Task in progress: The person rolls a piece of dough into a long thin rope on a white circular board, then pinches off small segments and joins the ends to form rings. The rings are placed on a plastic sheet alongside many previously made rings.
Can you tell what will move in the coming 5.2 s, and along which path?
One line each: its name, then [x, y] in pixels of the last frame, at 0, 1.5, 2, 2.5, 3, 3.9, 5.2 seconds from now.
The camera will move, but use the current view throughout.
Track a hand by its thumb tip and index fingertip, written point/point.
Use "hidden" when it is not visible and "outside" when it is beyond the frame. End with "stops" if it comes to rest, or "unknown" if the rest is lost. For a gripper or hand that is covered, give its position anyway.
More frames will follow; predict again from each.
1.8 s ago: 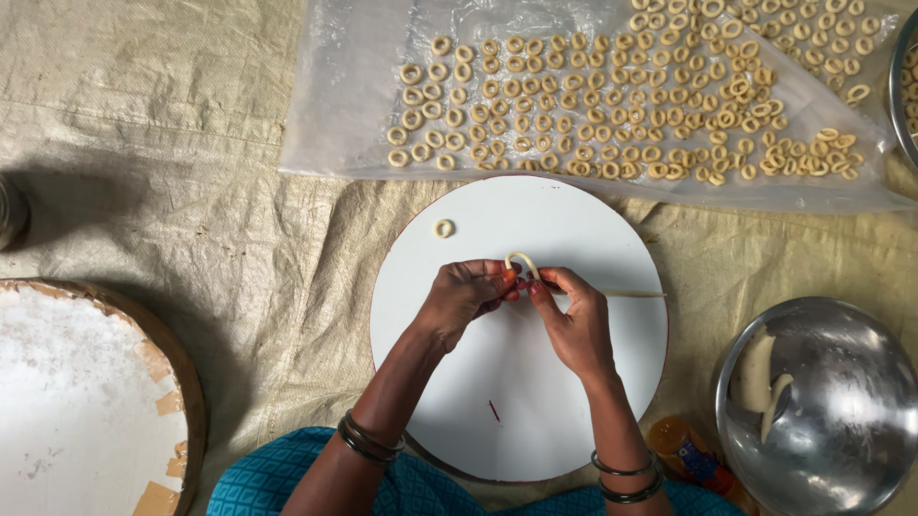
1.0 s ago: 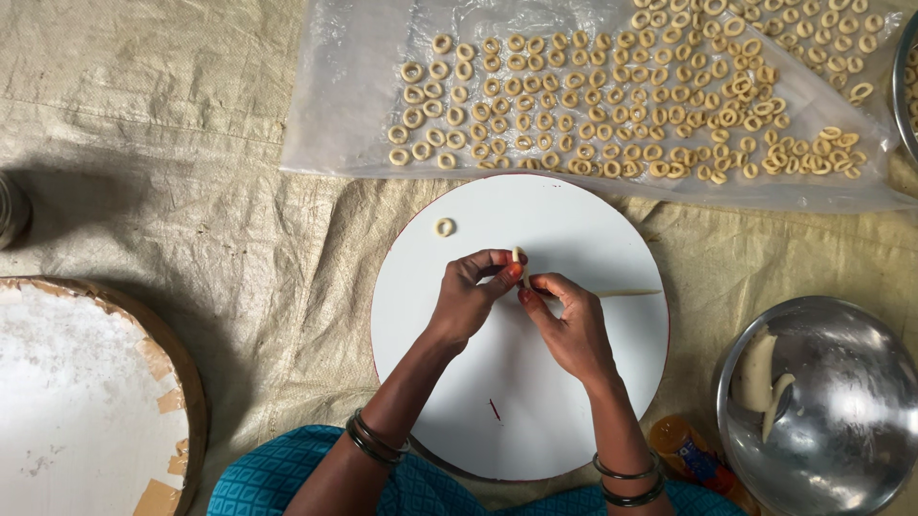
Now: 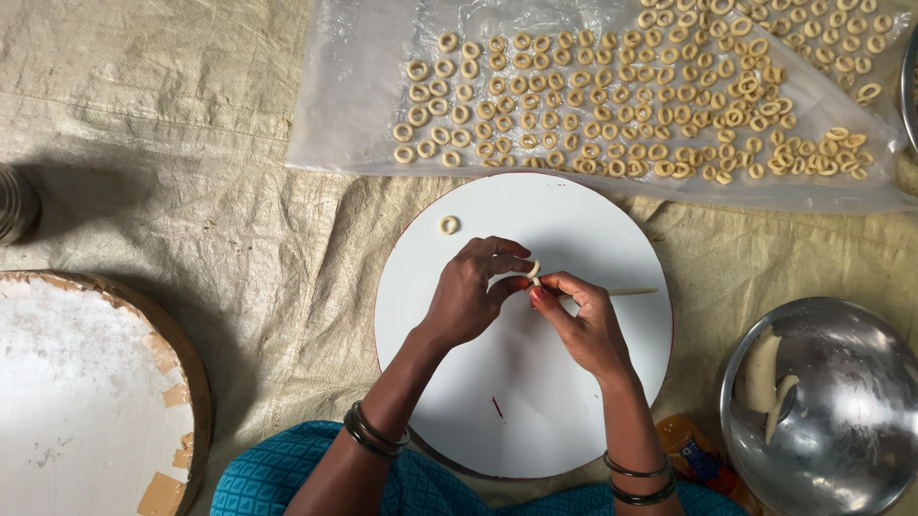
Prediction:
thin dough rope: [620, 291] [601, 292] [599, 293] [599, 293] [598, 293] [603, 295] [553, 275]
small dough ring: [532, 269] [484, 220] [488, 218] [475, 227] [486, 219] [432, 244] [432, 244]
left hand: [524, 284]/[530, 266] [481, 235]/[487, 235] [485, 237]/[493, 226] [468, 233]/[481, 239] [474, 229]/[487, 231] [430, 249]/[427, 225] [522, 281]/[526, 280]
right hand: [532, 294]/[527, 292] [504, 295]/[503, 285] [503, 295]/[504, 285] [504, 295]/[504, 286] [504, 295]/[505, 286] [514, 288]/[515, 275] [543, 283]/[547, 263]

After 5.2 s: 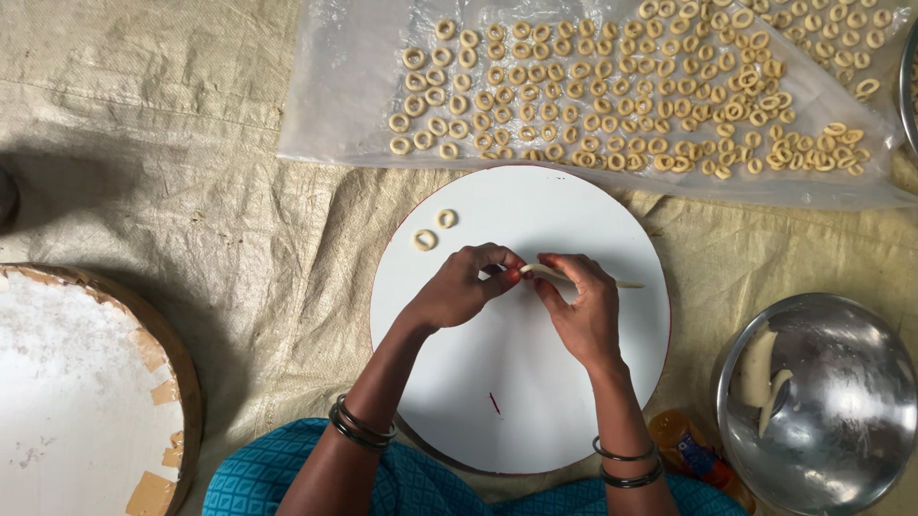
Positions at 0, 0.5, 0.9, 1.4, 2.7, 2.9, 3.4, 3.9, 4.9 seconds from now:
thin dough rope: [548, 271] [529, 260] [527, 268] [531, 267] [535, 269] [533, 269] [532, 269] stops
small dough ring: hidden hidden hidden [529, 244] [500, 229] [497, 232] [486, 218] [486, 210] [463, 197]
left hand: [517, 277]/[520, 276] [510, 251]/[522, 246] [519, 259]/[530, 250] [522, 258]/[532, 251] [501, 243]/[508, 239] [495, 244]/[506, 236] [491, 243]/[494, 221] [489, 241]/[491, 218] [467, 206]/[463, 203]
right hand: [538, 279]/[541, 258] [524, 275]/[531, 264] [522, 282]/[525, 273] [528, 277]/[526, 270] [543, 273]/[533, 271] [542, 273]/[531, 272] [539, 274]/[529, 273] [540, 274]/[531, 273] [531, 274]/[522, 273]

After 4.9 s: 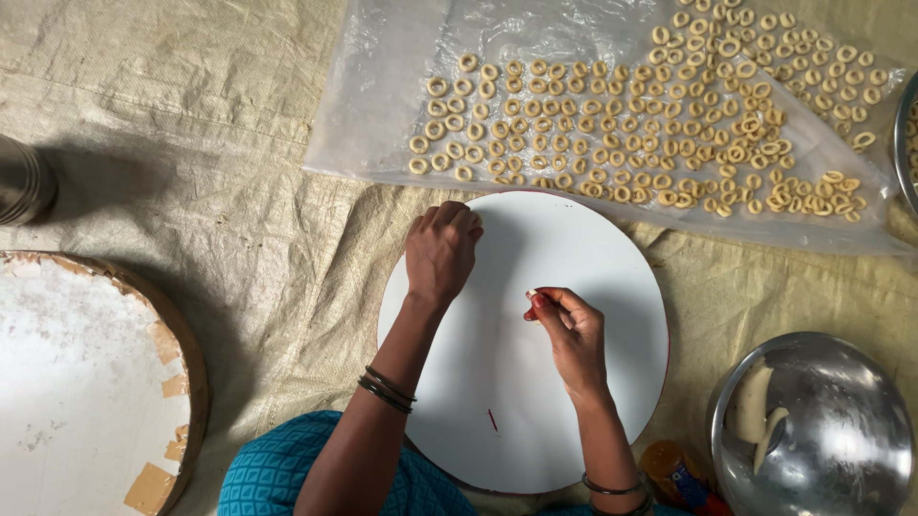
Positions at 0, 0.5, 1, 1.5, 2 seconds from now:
thin dough rope: [531, 294] [538, 292] [548, 306] [534, 318] [544, 288]
left hand: [477, 229]/[474, 226] [492, 238]/[492, 232] [533, 308]/[533, 291] [517, 318]/[513, 314] [523, 281]/[526, 289]
right hand: [535, 297]/[526, 297] [539, 297]/[533, 294] [533, 308]/[551, 286] [522, 332]/[536, 302] [538, 299]/[540, 289]

